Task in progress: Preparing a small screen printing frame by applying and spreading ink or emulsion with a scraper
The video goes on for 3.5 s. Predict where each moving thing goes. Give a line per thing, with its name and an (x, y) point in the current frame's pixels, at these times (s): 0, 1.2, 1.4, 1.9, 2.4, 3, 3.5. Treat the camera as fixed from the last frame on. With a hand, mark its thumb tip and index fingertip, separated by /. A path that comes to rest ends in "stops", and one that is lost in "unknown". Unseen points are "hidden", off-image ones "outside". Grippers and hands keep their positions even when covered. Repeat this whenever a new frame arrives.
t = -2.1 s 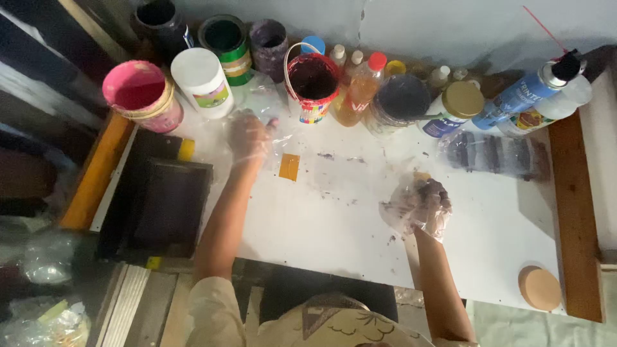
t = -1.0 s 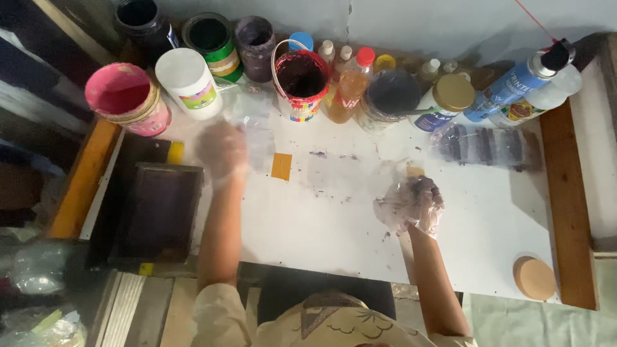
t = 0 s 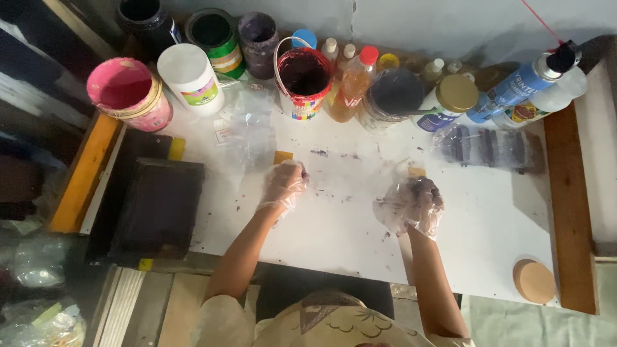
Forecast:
clear plastic sheet: (349, 173) (364, 140) (371, 150) (346, 176) (348, 178) (345, 173) (345, 173)
left hand: (307, 178)/(302, 180) (315, 171)/(312, 141) (301, 164)/(309, 142) (287, 161)/(296, 145) (319, 176)/(313, 149) (319, 174)/(313, 147) (321, 173)/(314, 142)
right hand: (422, 188)/(412, 185) (402, 176)/(393, 171) (408, 181)/(398, 177) (398, 186)/(389, 180) (400, 184)/(390, 182) (431, 186)/(428, 184) (391, 150)/(388, 139)

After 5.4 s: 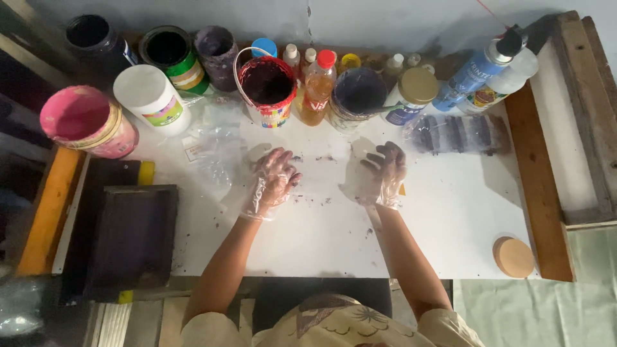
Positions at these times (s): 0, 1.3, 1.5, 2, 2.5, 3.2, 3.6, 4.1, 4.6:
small screen printing frame: (133, 238) (133, 238) (133, 238) (129, 233) (112, 231) (306, 172) (351, 169) (358, 170) (382, 167)
left hand: (290, 172)/(281, 150) (154, 202)/(145, 196) (81, 214)/(72, 219) (90, 239)/(80, 240) (71, 238)/(71, 254) (278, 169)/(270, 176) (329, 173)/(314, 172) (340, 171)/(324, 174) (364, 171)/(349, 167)
right hand: (391, 149)/(389, 144) (218, 222)/(221, 219) (182, 234)/(186, 230) (162, 240)/(175, 234) (149, 234)/(162, 230) (333, 170)/(339, 178) (382, 162)/(383, 171) (390, 173)/(387, 174) (419, 162)/(416, 170)

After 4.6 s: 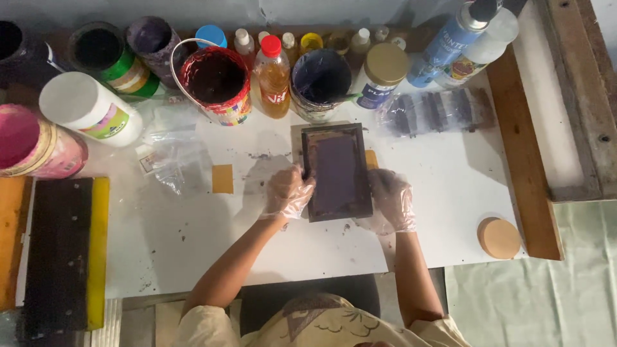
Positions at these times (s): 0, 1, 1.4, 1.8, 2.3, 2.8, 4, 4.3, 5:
green-handled ink spatula: (341, 98) (341, 98) (341, 98) (341, 98) (344, 95) (364, 119) (383, 142) (382, 143) (390, 143)
left hand: (317, 178)/(300, 175) (315, 176)/(297, 179) (298, 164)/(280, 166) (321, 233)/(317, 167) (315, 236)/(321, 184) (314, 230)/(313, 175) (313, 198)/(306, 159) (320, 214)/(307, 161) (311, 197)/(307, 162)
right hand: (371, 168)/(371, 175) (367, 175)/(367, 178) (375, 172)/(378, 168) (367, 157)/(372, 148) (329, 91)/(336, 90) (367, 124)/(367, 119) (420, 126)/(412, 122) (408, 124)/(399, 126) (417, 129)/(411, 124)

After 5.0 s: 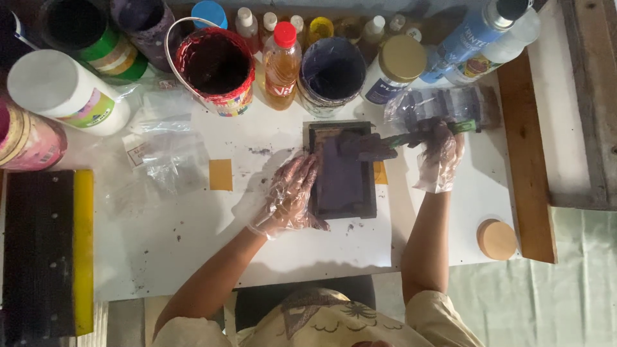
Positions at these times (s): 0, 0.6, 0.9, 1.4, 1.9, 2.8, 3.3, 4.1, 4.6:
green-handled ink spatula: (403, 139) (398, 140) (399, 140) (396, 144) (393, 144) (370, 83) (359, 93) stops
small ink-stained scraper: hidden hidden hidden hidden hidden hidden hidden (363, 190) (342, 141)
left hand: (325, 199)/(322, 162) (320, 179)/(326, 162) (329, 216)/(321, 165) (326, 206)/(322, 163) (325, 229)/(319, 164) (330, 234)/(318, 166) (328, 226)/(319, 163) (329, 198)/(325, 162) (321, 181)/(329, 163)
right hand: (437, 127)/(430, 122) (426, 120)/(416, 121) (429, 117)/(417, 120) (414, 142)/(413, 123) (419, 132)/(406, 129) (381, 78)/(380, 77) (369, 158)/(389, 130) (357, 182)/(359, 186) (348, 146)/(346, 137)

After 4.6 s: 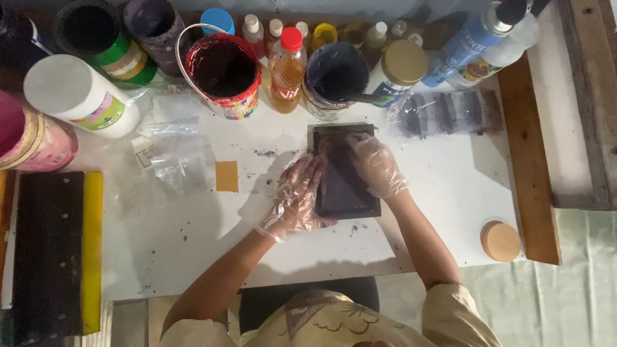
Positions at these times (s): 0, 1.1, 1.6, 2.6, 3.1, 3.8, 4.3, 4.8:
small ink-stained scraper: (345, 145) (353, 176) (398, 163) (375, 167) (352, 158) (353, 151) (356, 187) (355, 188)
left hand: (325, 182)/(333, 164) (337, 206)/(328, 167) (322, 191)/(328, 165) (325, 185)/(333, 163) (332, 202)/(327, 167) (333, 208)/(326, 167) (333, 219)/(323, 166) (330, 220)/(323, 165)
right hand: (352, 149)/(349, 140) (352, 182)/(357, 178) (400, 166)/(395, 161) (376, 168)/(378, 163) (357, 169)/(358, 163) (351, 160)/(353, 152) (362, 195)/(361, 190) (364, 203)/(364, 198)

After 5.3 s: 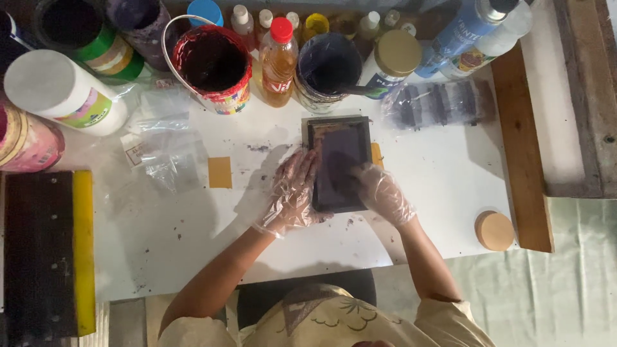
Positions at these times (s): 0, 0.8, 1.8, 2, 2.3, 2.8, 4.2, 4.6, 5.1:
small ink-stained scraper: (347, 173) (351, 136) (352, 155) (345, 145) (340, 152) (342, 177) (343, 155) (342, 179) (357, 190)
left hand: (329, 209)/(320, 158) (326, 208)/(321, 160) (330, 215)/(321, 159) (325, 186)/(325, 158) (326, 183)/(324, 159) (325, 195)/(324, 158) (330, 198)/(323, 160) (327, 183)/(325, 158) (333, 211)/(319, 158)
right hand: (351, 181)/(351, 177) (347, 141)/(349, 133) (354, 164)/(353, 156) (353, 158)/(350, 144) (343, 165)/(343, 155) (346, 192)/(344, 182) (354, 168)/(352, 160) (349, 194)/(347, 181) (352, 195)/(348, 187)

